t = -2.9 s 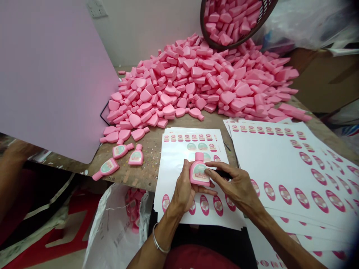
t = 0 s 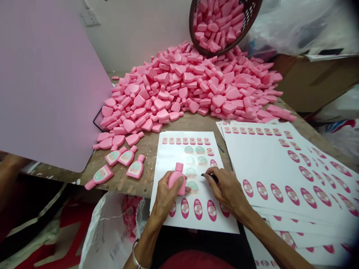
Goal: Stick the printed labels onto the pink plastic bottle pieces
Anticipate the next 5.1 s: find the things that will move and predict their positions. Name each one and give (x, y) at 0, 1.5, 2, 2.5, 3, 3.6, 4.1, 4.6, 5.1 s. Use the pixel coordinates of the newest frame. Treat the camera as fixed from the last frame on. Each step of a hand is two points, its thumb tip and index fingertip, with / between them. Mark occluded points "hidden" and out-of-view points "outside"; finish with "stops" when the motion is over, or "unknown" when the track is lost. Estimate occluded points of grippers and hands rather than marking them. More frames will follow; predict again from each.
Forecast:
black tweezers: (211, 176) (213, 185) (205, 187) (204, 187) (208, 174) (194, 139) (195, 145) (196, 152) (198, 161)
pink plastic bottle: (177, 180) (182, 186) (184, 186) (185, 186) (186, 186) (151, 171) (146, 170) stops
green printed label: (192, 188) (192, 187) (185, 190) (184, 189) (186, 188) hidden hidden (144, 172) (144, 172)
left hand: (184, 175)/(184, 176) (171, 176)/(185, 178) (169, 175)/(189, 175) (171, 176)/(189, 176) (193, 191)/(191, 182) (151, 170)/(151, 168) (145, 167)/(145, 158) (158, 169)/(163, 167) (179, 171)/(180, 169)
right hand: (206, 176)/(206, 177) (199, 182)/(198, 176) (192, 185)/(189, 180) (192, 185)/(189, 180) (191, 178)/(198, 158) (186, 140)/(188, 137) (161, 122)/(161, 114) (156, 116)/(156, 113) (192, 163)/(192, 164)

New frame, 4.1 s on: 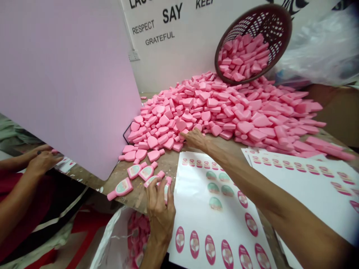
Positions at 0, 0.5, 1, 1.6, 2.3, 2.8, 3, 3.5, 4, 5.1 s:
black tweezers: (222, 174) (224, 183) (227, 193) (230, 204) (232, 204) (232, 204) (250, 203) (237, 219) (237, 218) (234, 206)
pink plastic bottle: hidden hidden (197, 203) (207, 209) (208, 209) (208, 209) (206, 208) (209, 211) (210, 212) (176, 201)
green printed label: (215, 203) (215, 203) (215, 203) (215, 203) (215, 203) (217, 203) (226, 194) (211, 213) (211, 213) (180, 204)
left hand: (169, 189)/(170, 179) (183, 195)/(188, 193) (206, 202)/(205, 199) (213, 205)/(212, 203) (214, 204)/(211, 203) (214, 204)/(212, 203) (207, 200)/(210, 201) (195, 196)/(213, 196) (203, 199)/(211, 197) (176, 194)/(178, 194)
right hand: (185, 143)/(184, 135) (181, 138)/(182, 134) (220, 195)/(219, 196) (228, 201)/(229, 204) (228, 201)/(230, 204) (222, 202)/(229, 205) (232, 196)/(236, 201) (222, 213)/(216, 207) (220, 212)/(216, 206) (217, 213)/(219, 192)

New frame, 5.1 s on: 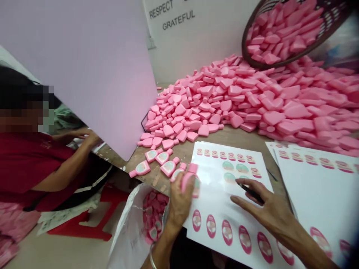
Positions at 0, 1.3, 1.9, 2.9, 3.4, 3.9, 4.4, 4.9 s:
black tweezers: (251, 193) (172, 159) (157, 168) (227, 169) (279, 170) (289, 221) (293, 197) (261, 180)
pink plastic bottle: (191, 182) (150, 170) hidden hidden hidden hidden hidden hidden
pink plastic bottle: hidden hidden hidden hidden (182, 152) (191, 163) (231, 181) (239, 175)
green printed label: (194, 185) (150, 171) hidden hidden hidden hidden hidden hidden
left hand: (192, 175)/(193, 176) (136, 190)/(137, 187) (137, 182)/(143, 180) (213, 123)/(215, 117) (179, 154)/(183, 147) (202, 167)/(194, 162) (242, 180)/(235, 180) (250, 170)/(244, 172)
right hand: (231, 196)/(235, 179) (170, 166)/(169, 152) (156, 176)/(152, 165) (225, 129)/(224, 126) (269, 169)/(261, 165) (285, 218)/(291, 221) (288, 195)/(283, 196) (259, 178)/(258, 181)

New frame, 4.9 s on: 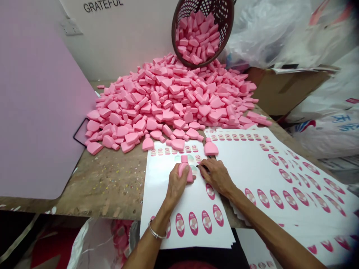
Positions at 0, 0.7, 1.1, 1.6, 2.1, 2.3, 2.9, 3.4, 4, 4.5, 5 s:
black tweezers: (203, 167) (201, 165) (216, 162) (207, 175) (205, 175) (205, 175) (201, 174) (208, 161) (219, 147) (221, 149) (215, 151)
pink plastic bottle: (185, 170) (185, 170) (182, 170) (184, 175) (183, 175) (183, 175) (181, 176) (183, 180) (131, 174) (125, 174) (125, 174)
green printed label: (192, 168) (193, 169) (199, 161) (186, 177) (185, 177) (185, 177) (183, 177) (184, 181) (129, 174) (124, 174) (124, 174)
left hand: (191, 164)/(189, 165) (192, 164)/(190, 165) (178, 161)/(185, 164) (172, 165)/(191, 168) (172, 164)/(189, 165) (171, 165)/(188, 165) (179, 170)/(188, 169) (192, 187)/(192, 177) (132, 171)/(126, 170) (186, 169)/(184, 167) (180, 173)/(182, 174)
right hand: (201, 166)/(201, 168) (196, 166)/(200, 166) (204, 161)/(207, 163) (193, 174)/(190, 170) (192, 174)/(189, 171) (192, 174)/(189, 171) (189, 173)/(187, 170) (192, 170)/(197, 152) (208, 149)/(217, 150) (211, 149)/(218, 150) (206, 152)/(217, 150)

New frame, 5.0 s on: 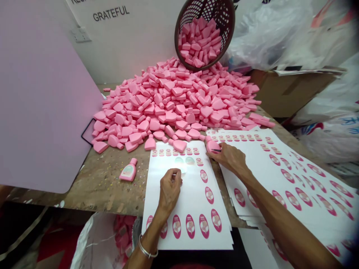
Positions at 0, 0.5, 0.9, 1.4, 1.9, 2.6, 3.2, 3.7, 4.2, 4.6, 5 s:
black tweezers: (217, 150) (193, 166) (191, 168) (193, 166) (202, 162) (192, 176) (189, 174) (185, 169) (185, 164) (183, 143) (185, 174)
pink plastic bottle: (213, 146) (169, 174) (171, 173) (172, 174) (170, 174) (174, 177) (172, 175) (172, 174) (171, 190) (135, 181) (129, 183)
pink plastic bottle: (179, 145) (179, 145) (179, 145) (179, 145) (179, 145) (179, 145) (179, 145) (179, 145) (179, 145) (178, 145) (174, 169)
green printed label: (181, 172) (181, 172) (181, 172) (182, 169) (187, 161) (176, 179) (173, 177) (173, 175) (171, 190) (146, 186) (128, 183)
left hand: (182, 170)/(183, 172) (174, 168)/(174, 169) (173, 167)/(175, 169) (174, 168)/(176, 169) (168, 167)/(174, 168) (161, 167)/(178, 168) (159, 166)/(178, 169) (176, 176)/(177, 169) (173, 192)/(176, 181) (134, 174)/(137, 176) (164, 176)/(164, 170)
right hand: (208, 152)/(218, 150) (192, 165)/(192, 168) (189, 167)/(189, 170) (189, 166)/(191, 167) (191, 160)/(194, 164) (180, 175)/(178, 172) (178, 173)/(177, 171) (180, 171)/(180, 160) (173, 168)/(178, 155) (177, 147)/(184, 143) (172, 178)/(179, 168)

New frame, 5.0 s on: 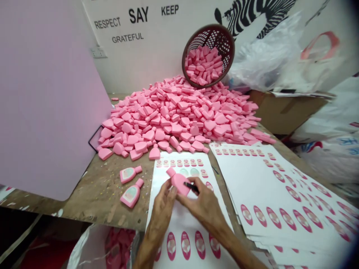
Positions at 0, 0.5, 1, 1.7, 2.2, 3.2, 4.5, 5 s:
black tweezers: (191, 187) (208, 166) (205, 168) (204, 169) (206, 167) (203, 166) (207, 174) hidden
pink plastic bottle: (179, 182) (184, 176) (190, 173) stops
left hand: (171, 187)/(170, 182) (191, 170)/(188, 174) (194, 166)/(193, 168) stops
right hand: (179, 191)/(185, 181) (205, 165)/(206, 168) (203, 168)/(204, 171) (202, 167)/(203, 170) (202, 168)/(203, 170) (199, 167)/(201, 167) (202, 173)/(206, 175) (196, 169)/(204, 170)

